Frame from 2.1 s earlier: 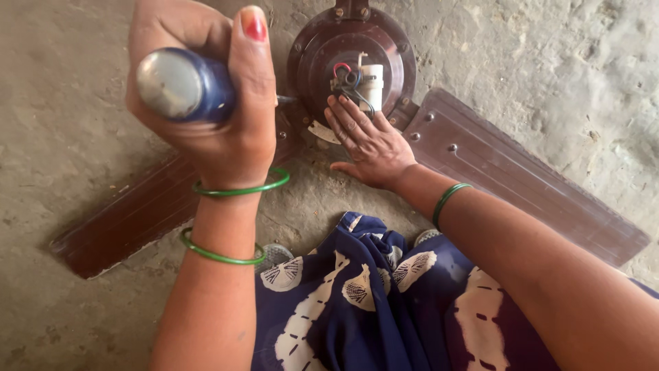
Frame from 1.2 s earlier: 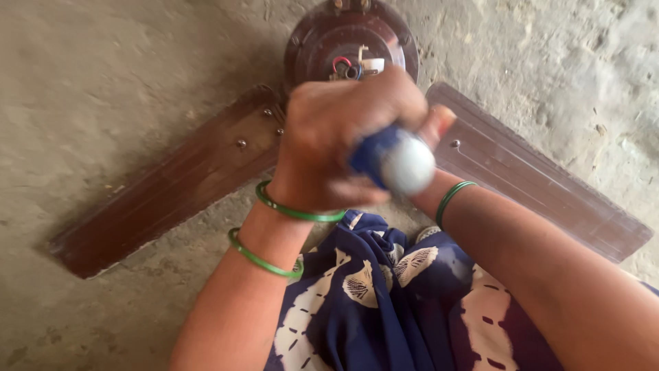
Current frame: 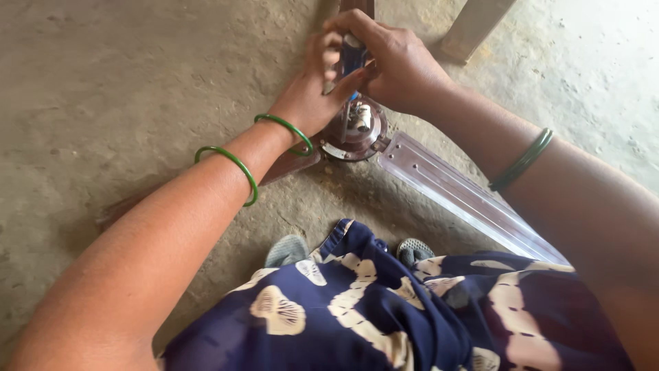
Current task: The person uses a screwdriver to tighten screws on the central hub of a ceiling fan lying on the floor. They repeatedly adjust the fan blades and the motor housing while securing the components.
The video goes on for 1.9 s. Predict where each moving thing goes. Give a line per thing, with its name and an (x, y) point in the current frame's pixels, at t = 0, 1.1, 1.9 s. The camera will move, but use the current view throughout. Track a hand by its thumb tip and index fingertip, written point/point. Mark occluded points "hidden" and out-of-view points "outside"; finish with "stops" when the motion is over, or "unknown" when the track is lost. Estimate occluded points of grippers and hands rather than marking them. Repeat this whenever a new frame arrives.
blue-handled screwdriver: (352, 64) (370, 112) hidden
brown three-blade ceiling fan: (353, 126) (349, 129) (379, 120)
left hand: (361, 76)/(335, 35) (308, 163)/(304, 123) (362, 111)/(360, 90)
right hand: (351, 76)/(339, 30) (394, 121)/(384, 118) (342, 75)/(342, 69)

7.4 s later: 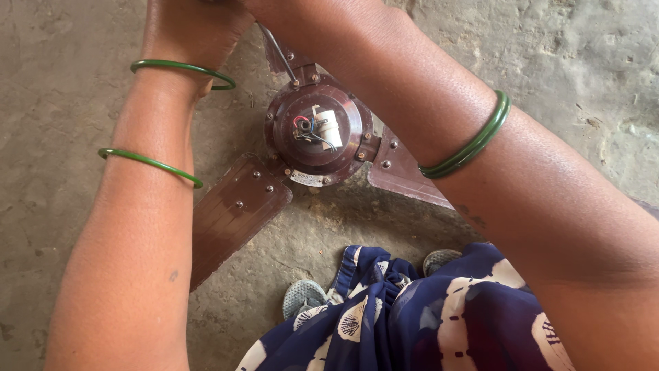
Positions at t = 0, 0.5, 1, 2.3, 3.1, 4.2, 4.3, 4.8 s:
blue-handled screwdriver: (270, 37) (267, 35) outside hidden outside hidden hidden outside
left hand: (250, 5)/(247, 4) (249, 4)/(247, 2) (259, 10)/outside (293, 104)/(272, 89) (292, 89)/(270, 86) (301, 62)/(274, 23) (297, 32)/outside (313, 18)/outside

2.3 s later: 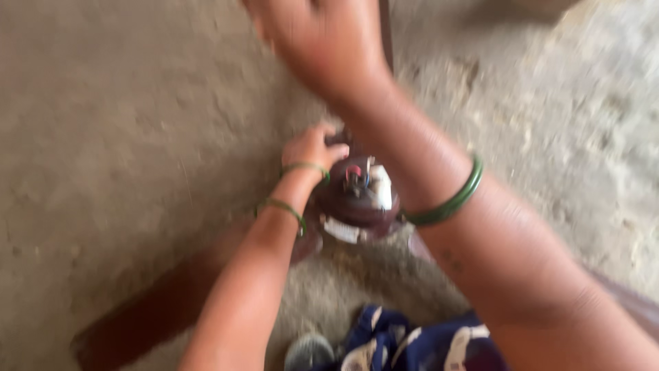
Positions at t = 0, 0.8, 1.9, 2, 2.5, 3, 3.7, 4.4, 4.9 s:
blue-handled screwdriver: hidden (279, 6) hidden hidden (398, 57) (389, 67) (370, 169) (396, 183) (408, 205)
left hand: (346, 151)/(331, 132) (353, 139)/(330, 128) (382, 122)/(371, 85) (394, 100)/(392, 71) (417, 95)/(407, 62) (420, 82)/(409, 45) (373, 129)/(368, 110) (398, 175)/(396, 148) (414, 180)/(403, 153)
right hand: (257, 7)/(275, 30) outside (410, 25)/(380, 57) (390, 30)/(366, 53) (344, 20)/(392, 66) (361, 69)/(383, 37) (347, 185)/(343, 135) (370, 190)/(390, 134) (393, 209)/(402, 168)

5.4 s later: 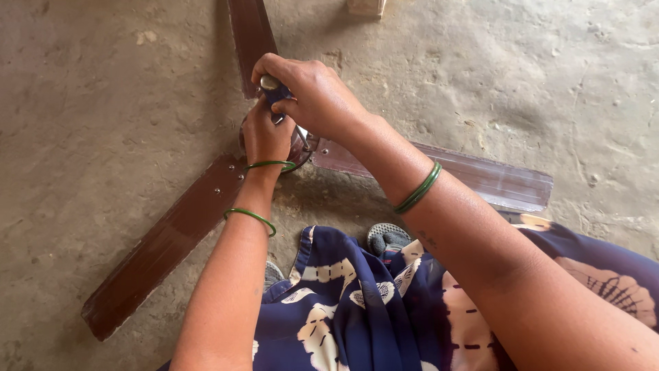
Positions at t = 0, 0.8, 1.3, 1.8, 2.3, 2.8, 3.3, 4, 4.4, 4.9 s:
blue-handled screwdriver: (278, 100) (279, 101) (278, 100) (272, 99) (287, 111) (317, 126) (347, 107) (360, 117) (353, 120) (343, 123)
brown three-blade ceiling fan: (278, 139) (278, 139) (278, 139) (278, 139) (278, 139) (278, 139) (278, 139) (278, 139) (278, 139) (245, 165)
left hand: (293, 106)/(285, 92) (292, 113)/(286, 97) (289, 114)/(284, 101) (286, 113)/(283, 99) (313, 118)/(300, 91) (309, 138)/(296, 114) (256, 179)/(221, 158) (246, 192)/(222, 178) (254, 195)/(228, 176) (240, 196)/(218, 176)
right hand: (274, 110)/(259, 78) (272, 113)/(264, 77) (269, 113)/(266, 77) (267, 107)/(266, 73) (290, 115)/(281, 83) (345, 134)/(337, 104) (368, 118)/(371, 98) (376, 124)/(371, 109) (317, 140)/(315, 121) (322, 197)/(295, 139)

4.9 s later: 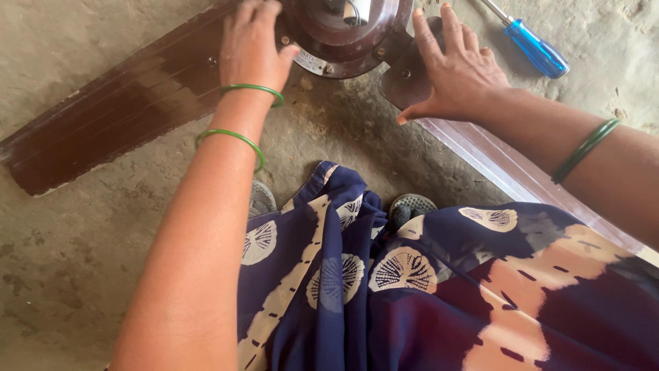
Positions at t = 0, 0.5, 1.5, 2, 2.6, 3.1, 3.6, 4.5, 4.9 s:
brown three-blade ceiling fan: (342, 14) (340, 20) (353, 28) (349, 24) (351, 25) (348, 29) (345, 32) (352, 23) (357, 11)
left hand: (293, 55)/(276, 4) (288, 64)/(265, 1) (323, 80)/(285, 23) (332, 81)/(289, 29) (333, 79)/(290, 28) (340, 90)/(289, 27) (335, 95)/(288, 27) (317, 99)/(287, 23) (319, 99)/(288, 21)

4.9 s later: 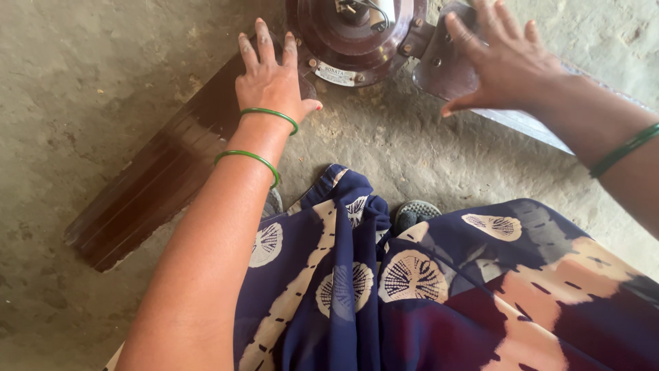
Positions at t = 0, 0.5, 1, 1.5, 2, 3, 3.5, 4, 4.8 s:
blue-handled screwdriver: hidden (545, 76) (545, 76) (545, 76) (545, 76) (528, 86) (497, 160) (481, 98) (408, 45)
brown three-blade ceiling fan: (356, 21) (354, 18) (356, 16) (356, 18) (347, 19) (344, 5) (344, 5) (344, 5) (348, 15)
left hand: (317, 107)/(287, 29) (340, 117)/(297, 47) (346, 118)/(299, 48) (341, 134)/(305, 62) (363, 133)/(340, 64) (390, 136)/(380, 81) (394, 143)/(394, 91) (240, 99)/(226, 89) (321, 105)/(293, 47)
right hand: (447, 116)/(452, 12) (468, 87)/outside (465, 86)/outside (460, 90)/(465, 1) (543, 94)/(528, 88) (527, 120)/(550, 106) (504, 175)/(517, 158) (495, 118)/(510, 91) (446, 67)/(432, 32)

